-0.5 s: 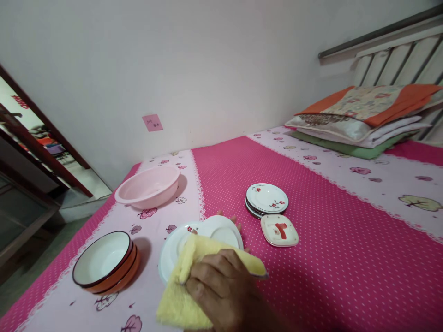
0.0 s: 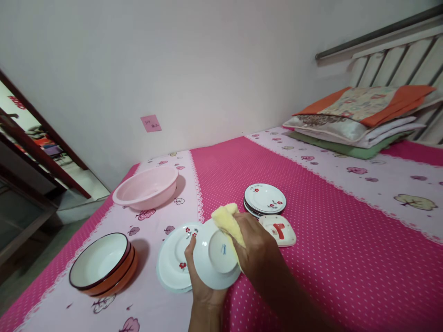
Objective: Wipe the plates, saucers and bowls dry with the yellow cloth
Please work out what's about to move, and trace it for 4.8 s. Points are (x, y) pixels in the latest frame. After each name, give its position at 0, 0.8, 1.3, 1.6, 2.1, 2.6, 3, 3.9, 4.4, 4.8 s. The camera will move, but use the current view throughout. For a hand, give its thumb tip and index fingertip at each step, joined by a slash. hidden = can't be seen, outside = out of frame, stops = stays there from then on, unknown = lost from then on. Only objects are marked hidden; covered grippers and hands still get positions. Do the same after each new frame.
yellow cloth: (229, 223) (200, 266) (213, 246) (207, 275) (230, 271) (239, 300) (235, 275) (279, 230) stops
white saucer with red flowers: (219, 253) (225, 242) (207, 250) (205, 249) (202, 249) (203, 247) (215, 234) (268, 196) stops
left hand: (196, 237)/(209, 223) (197, 242)/(211, 233) (186, 235)/(202, 219) unknown
right hand: (236, 231)/(228, 224) (202, 270)/(193, 271) (222, 254)/(214, 256) (182, 304)/(181, 309) (232, 227)/(237, 248) (223, 275)/(221, 259) (232, 242)/(231, 249) (277, 204)/(277, 208) (275, 206)/(276, 211) (275, 206)/(276, 213)

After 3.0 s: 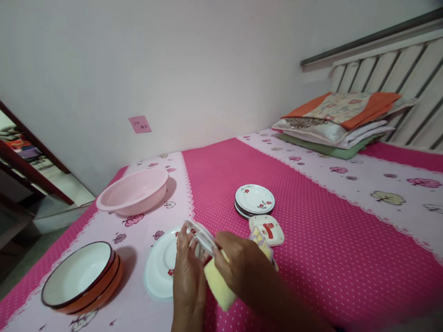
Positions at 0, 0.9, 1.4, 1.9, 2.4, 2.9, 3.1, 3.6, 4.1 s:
yellow cloth: (224, 280) (268, 231) (267, 232) (268, 232) (269, 235) (246, 240) (236, 242) (201, 245) (192, 249)
white saucer with red flowers: (202, 239) (256, 197) (255, 196) (255, 196) (254, 198) stops
left hand: (182, 230)/(188, 221) (186, 236)/(193, 229) (182, 237)/(189, 230) (171, 241)/(177, 232) (167, 242)/(171, 234) (147, 242)/(153, 238) (203, 247)/(202, 233) (190, 235)/(184, 225) (176, 250)/(183, 233)
right hand: (221, 246)/(220, 254) (266, 205)/(266, 208) (264, 207)/(265, 212) (264, 207)/(265, 214) (261, 206)/(261, 210) unknown

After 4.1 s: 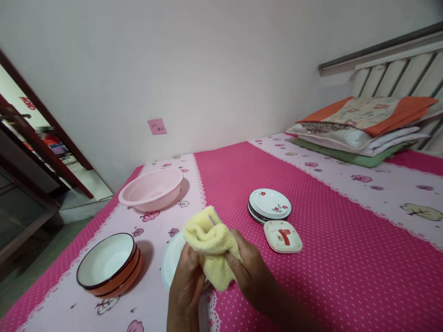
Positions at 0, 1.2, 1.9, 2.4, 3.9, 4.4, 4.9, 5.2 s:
yellow cloth: (213, 245) (249, 235) (246, 235) (247, 217) (236, 245) (229, 233) (229, 253) (219, 254)
white saucer with red flowers: hidden (196, 251) (191, 245) (222, 244) (221, 245) (231, 258) (221, 236) (219, 235)
left hand: (199, 244)/(203, 229) (181, 251)/(174, 255) (177, 240)/(174, 237) (203, 233)/(211, 224) (201, 235)/(214, 222) (220, 240)/(231, 228) (198, 236)/(216, 232) (194, 236)/(209, 234)
right hand: (226, 254)/(215, 240) (250, 216)/(248, 214) (246, 218)/(244, 216) (257, 229)/(250, 217) (246, 259)/(231, 256) (235, 243)/(221, 239) (234, 274)/(218, 271) (220, 271)/(206, 259)

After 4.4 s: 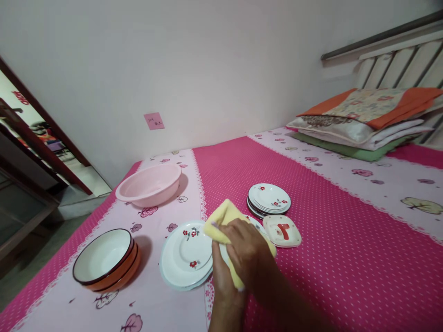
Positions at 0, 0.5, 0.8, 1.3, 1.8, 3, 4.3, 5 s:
yellow cloth: (227, 229) (227, 249) (216, 250) (218, 248) (252, 228) (247, 240) (244, 239) (243, 268)
white saucer with red flowers: (228, 254) (217, 232) (215, 230) (216, 231) (224, 228) (220, 227) (215, 232) (212, 228)
left hand: (218, 235)/(229, 223) (195, 231)/(213, 227) (191, 232)/(206, 229) (190, 229)/(210, 225) (223, 240)/(211, 216) (224, 235)/(211, 215) (190, 228)/(208, 214) (194, 229)/(202, 215)
right hand: (233, 239)/(219, 234) (232, 269)/(216, 266) (217, 267)/(203, 255) (215, 262)/(202, 251) (244, 216)/(240, 209) (246, 222)/(239, 217) (253, 251)/(240, 262) (229, 235)/(227, 239)

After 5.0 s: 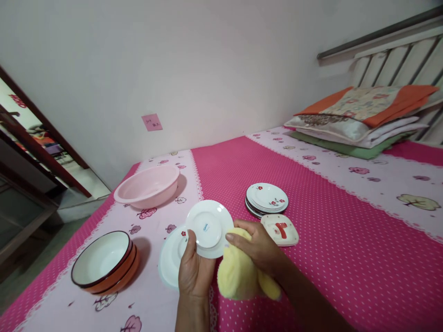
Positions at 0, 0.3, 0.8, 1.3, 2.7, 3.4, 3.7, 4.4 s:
yellow cloth: (239, 267) (235, 253) (238, 251) (245, 281) (268, 236) (240, 249) (238, 251) (235, 234)
white saucer with red flowers: (209, 229) (213, 227) (201, 229) (210, 233) (267, 194) stops
white saucer with red flowers: (182, 243) (182, 243) (182, 243) (182, 243) (182, 243) (192, 248) (191, 252) (199, 241)
left hand: (192, 230)/(200, 216) (192, 223)/(203, 214) (190, 233)/(187, 220) (197, 231)/(196, 219) (174, 237)/(175, 226) (177, 253)/(173, 254) (178, 252)/(173, 253) (186, 232)/(195, 225)
right hand: (226, 235)/(225, 239) (232, 236)/(224, 235) (233, 225)/(232, 229) (224, 240)/(222, 252) (267, 204)/(262, 208) (231, 222)/(234, 227) (231, 243)/(232, 243) (236, 221)/(234, 214)

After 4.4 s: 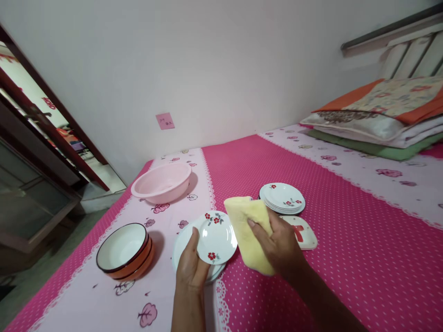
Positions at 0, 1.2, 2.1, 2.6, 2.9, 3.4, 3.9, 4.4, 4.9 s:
yellow cloth: (251, 232) (243, 232) (253, 218) (232, 246) (255, 236) (268, 217) (241, 220) (259, 229) (239, 237)
white saucer with red flowers: (215, 237) (228, 233) (237, 234) (222, 231) (228, 221) (235, 223) (239, 241) (230, 221) (233, 218)
left hand: (199, 227)/(207, 221) (207, 227)/(218, 213) (212, 226)/(225, 214) (200, 228)/(216, 222) (208, 222)/(212, 215) (229, 233)/(220, 211) (240, 239)/(241, 223) (220, 227)/(219, 213) (221, 228)/(231, 219)
right hand: (252, 219)/(249, 213) (253, 241)/(243, 239) (262, 229)/(250, 226) (228, 253)/(212, 239) (245, 226)/(240, 210) (265, 206)/(263, 200) (253, 231)/(234, 216) (257, 216)/(251, 205) (247, 255)/(224, 253)

